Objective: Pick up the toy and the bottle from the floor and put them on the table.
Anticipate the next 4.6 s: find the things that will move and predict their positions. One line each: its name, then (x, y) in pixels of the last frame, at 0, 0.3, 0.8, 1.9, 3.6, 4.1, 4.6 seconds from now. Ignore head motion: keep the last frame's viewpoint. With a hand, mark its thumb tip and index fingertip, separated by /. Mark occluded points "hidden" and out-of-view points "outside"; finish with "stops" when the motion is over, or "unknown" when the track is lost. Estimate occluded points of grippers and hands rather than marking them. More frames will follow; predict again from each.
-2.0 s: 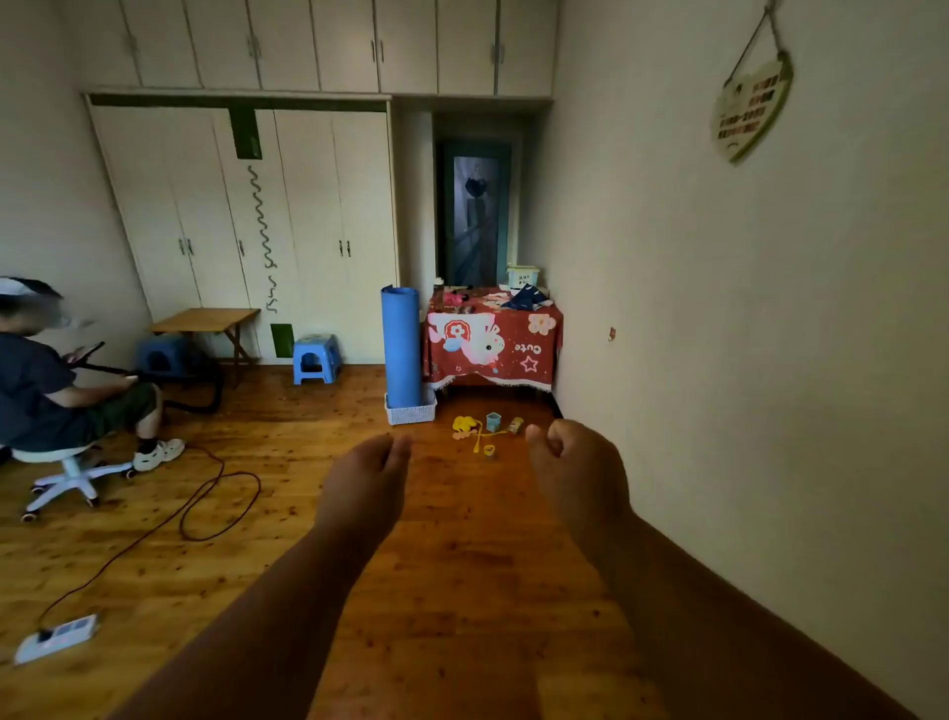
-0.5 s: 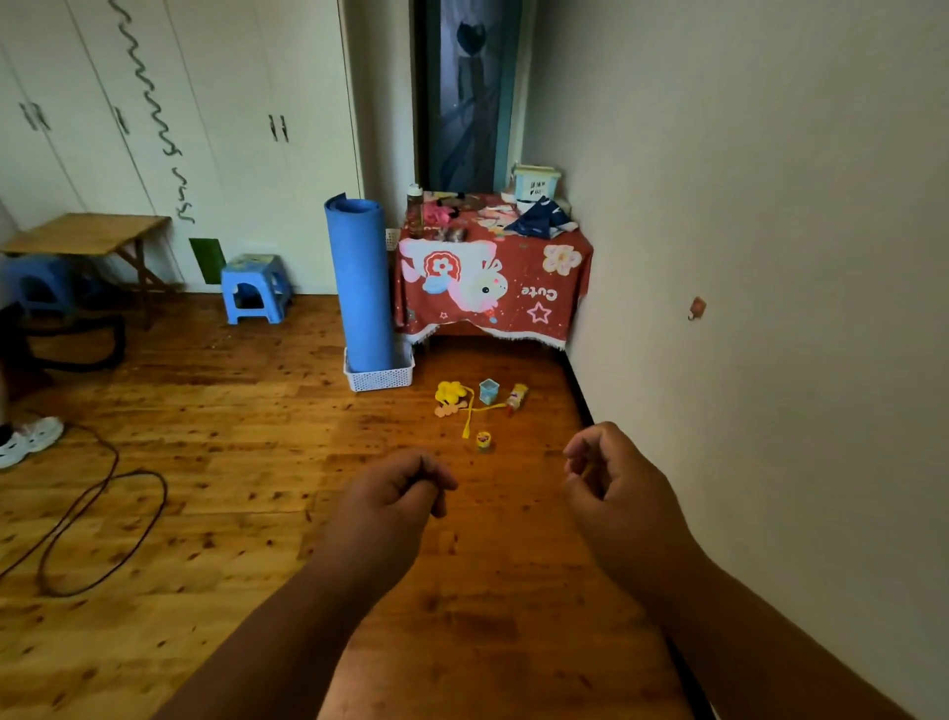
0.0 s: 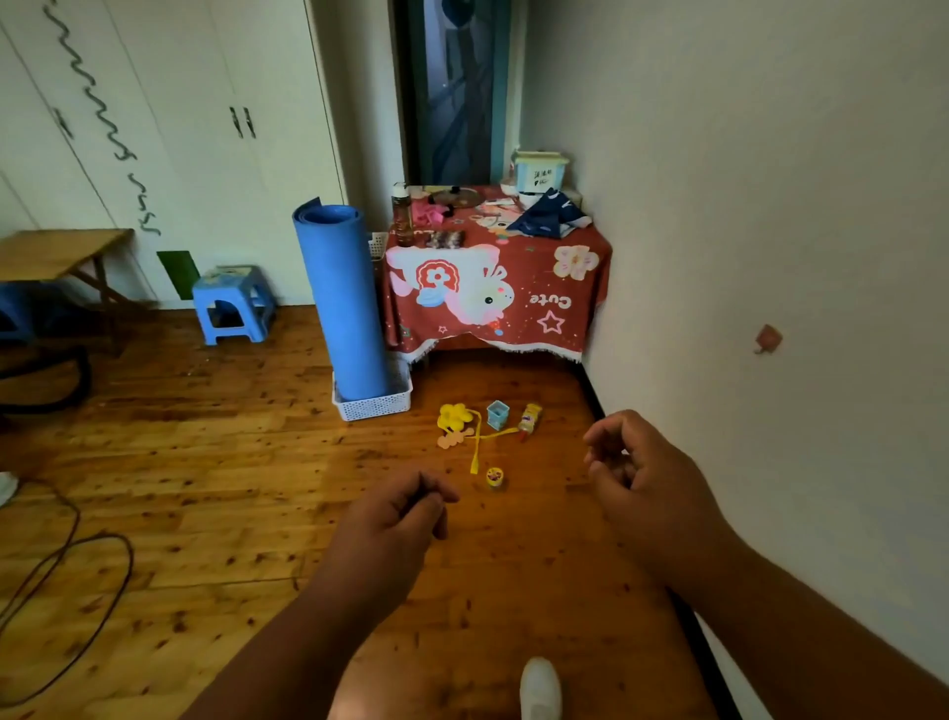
yellow plush flower with ribbons: (455, 417) (455, 417) (455, 417) (455, 417) (484, 219) (516, 195) (545, 174)
small teal square container: (498, 416) (498, 416) (498, 416) (498, 416) (542, 215) (582, 209) (585, 220)
left hand: (428, 495)/(455, 499) (435, 349)/(433, 366) (449, 280)/(442, 278) (466, 414)/(464, 401) (472, 216)/(473, 227) unknown
right hand: (583, 459)/(583, 450) (526, 319)/(526, 306) (487, 276)/(492, 267) (485, 411)/(489, 402) (543, 211)/(546, 211) (585, 210)/(589, 210) (591, 219)/(590, 218)

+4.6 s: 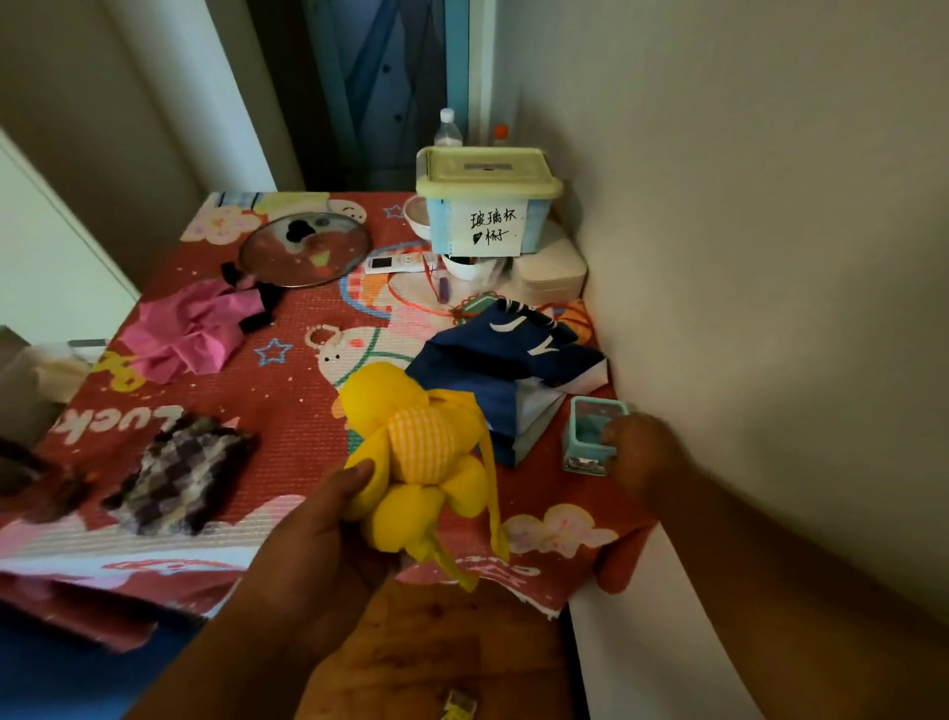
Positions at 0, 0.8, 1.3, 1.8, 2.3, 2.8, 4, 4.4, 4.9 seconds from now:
yellow plush flower with ribbons: (420, 450) (400, 396) (438, 448) (431, 458) stops
translucent orange plastic toy: outside outside outside outside outside outside (252, 709) (277, 502) (341, 395)
small jar with yellow lid: outside outside outside outside outside outside outside (345, 534) (340, 451)
right hand: (612, 457)/(610, 433) (578, 361)/(568, 372) (506, 382)/(501, 390) (407, 562)/(413, 549) outside outside outside (316, 556)/(369, 480) (320, 459)/(358, 412)

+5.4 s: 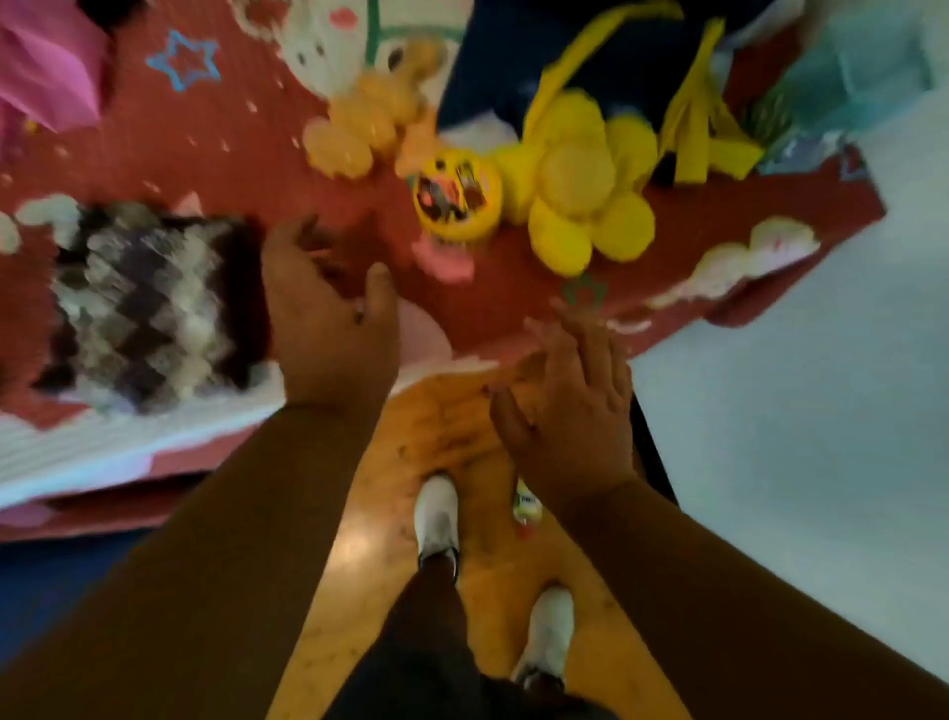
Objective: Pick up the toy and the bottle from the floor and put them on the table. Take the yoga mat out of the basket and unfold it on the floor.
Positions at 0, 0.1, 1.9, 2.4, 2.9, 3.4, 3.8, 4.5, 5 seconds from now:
dish soap bottle with red cap: (526, 502) (526, 502) (675, 427) (327, 17) (298, 162) (268, 129) hidden hidden (187, 210)
blue yoga mat: (67, 594) (67, 594) (67, 594) (67, 594) (67, 594) (67, 594) (67, 594) (67, 594) outside
left hand: (369, 267)/(322, 224) (408, 375)/(387, 340) (704, 559)/(666, 446) (396, 241)/(324, 81) (349, 214)/(297, 197) (198, 240)/(140, 188) unknown
right hand: (498, 377)/(537, 314) (525, 434)/(562, 382) (719, 595)/(737, 400) unknown

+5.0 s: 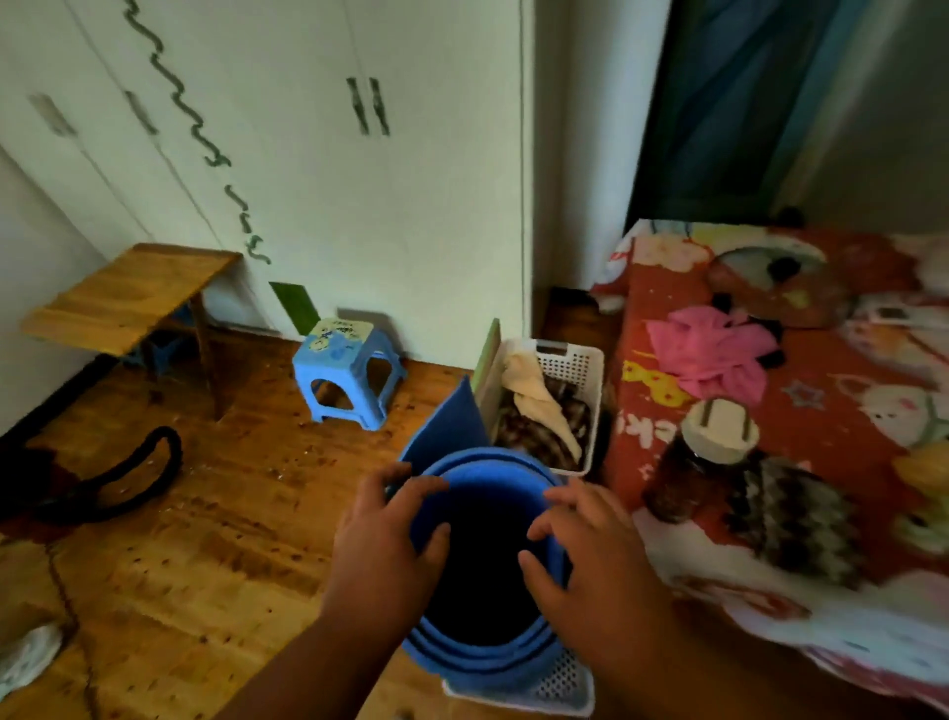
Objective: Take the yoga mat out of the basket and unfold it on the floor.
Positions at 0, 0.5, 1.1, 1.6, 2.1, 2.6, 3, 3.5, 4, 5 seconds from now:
blue yoga mat: (482, 564) (512, 561) (523, 553) (516, 551) (523, 539) (515, 565) outside hidden hidden outside
left hand: (445, 530)/(445, 480) (433, 510)/(436, 417) (451, 498)/(489, 463) (438, 477)/(470, 447) (435, 444)/(472, 422) (391, 427)/(452, 412) outside unknown
right hand: (523, 557)/(529, 539) (497, 593)/(582, 569) (518, 614)/(561, 590) (497, 598)/(539, 570) (473, 576)/(518, 552) (393, 638)/(461, 602) outside unknown

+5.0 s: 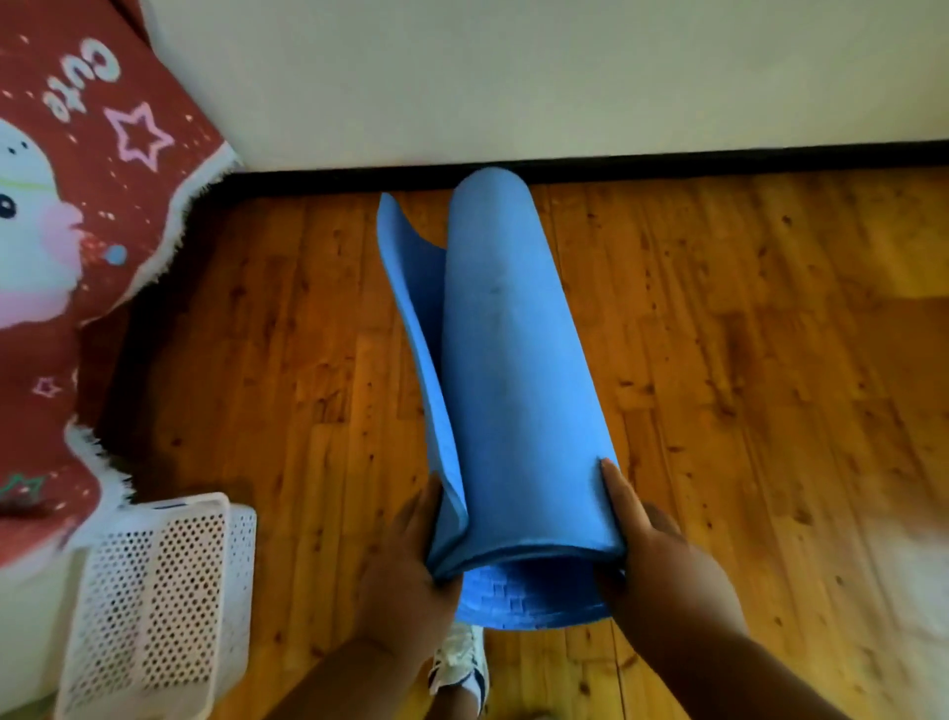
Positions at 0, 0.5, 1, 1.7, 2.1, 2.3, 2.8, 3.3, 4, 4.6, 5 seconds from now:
blue yoga mat: (512, 386) (498, 427) (490, 458) (494, 393) (482, 380) (474, 416) (485, 439) (535, 431) (599, 386) (684, 367) (745, 376)
left hand: (454, 557)/(443, 501) (458, 620)/(446, 575) (473, 553)/(426, 525) (424, 542)/(372, 512) (475, 508)/(422, 514) (472, 510)/(439, 514) (526, 501)/(477, 516) (594, 495)/(537, 512) (660, 393)/(607, 403) (737, 388)/(702, 404) (802, 392)/(766, 407)
right hand: (597, 565)/(611, 453) (507, 625)/(471, 565) (488, 657)/(477, 588) (513, 515)/(474, 497) (520, 504)/(464, 484) (522, 502)/(463, 487) (536, 480)/(476, 461) (586, 397)/(533, 382) (647, 351)/(603, 340) (742, 347)/(717, 342) (795, 357)/(765, 352)

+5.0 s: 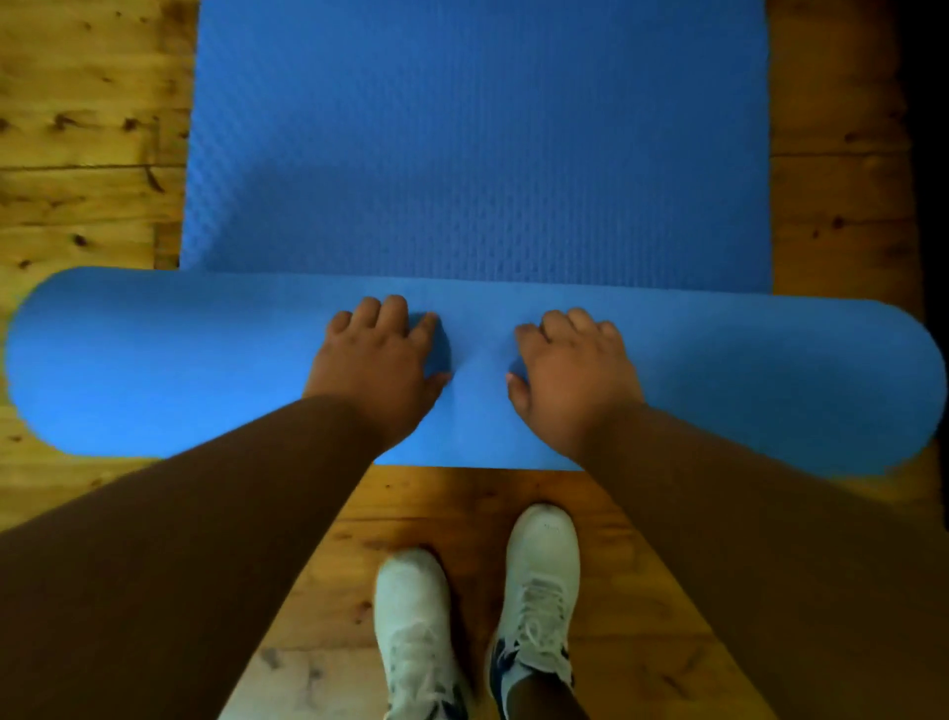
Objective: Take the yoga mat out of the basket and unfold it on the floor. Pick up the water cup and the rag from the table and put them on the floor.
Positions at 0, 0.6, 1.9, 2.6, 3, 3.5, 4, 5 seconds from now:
blue yoga mat: (474, 267) (481, 351) (474, 533) (473, 614) (473, 656) (476, 653) (426, 584) (426, 584)
left hand: (443, 374)/(424, 317) (434, 573)/(432, 508) outside outside outside outside unknown
right hand: (511, 374)/(527, 335) (479, 571)/(494, 523) outside outside outside outside unknown

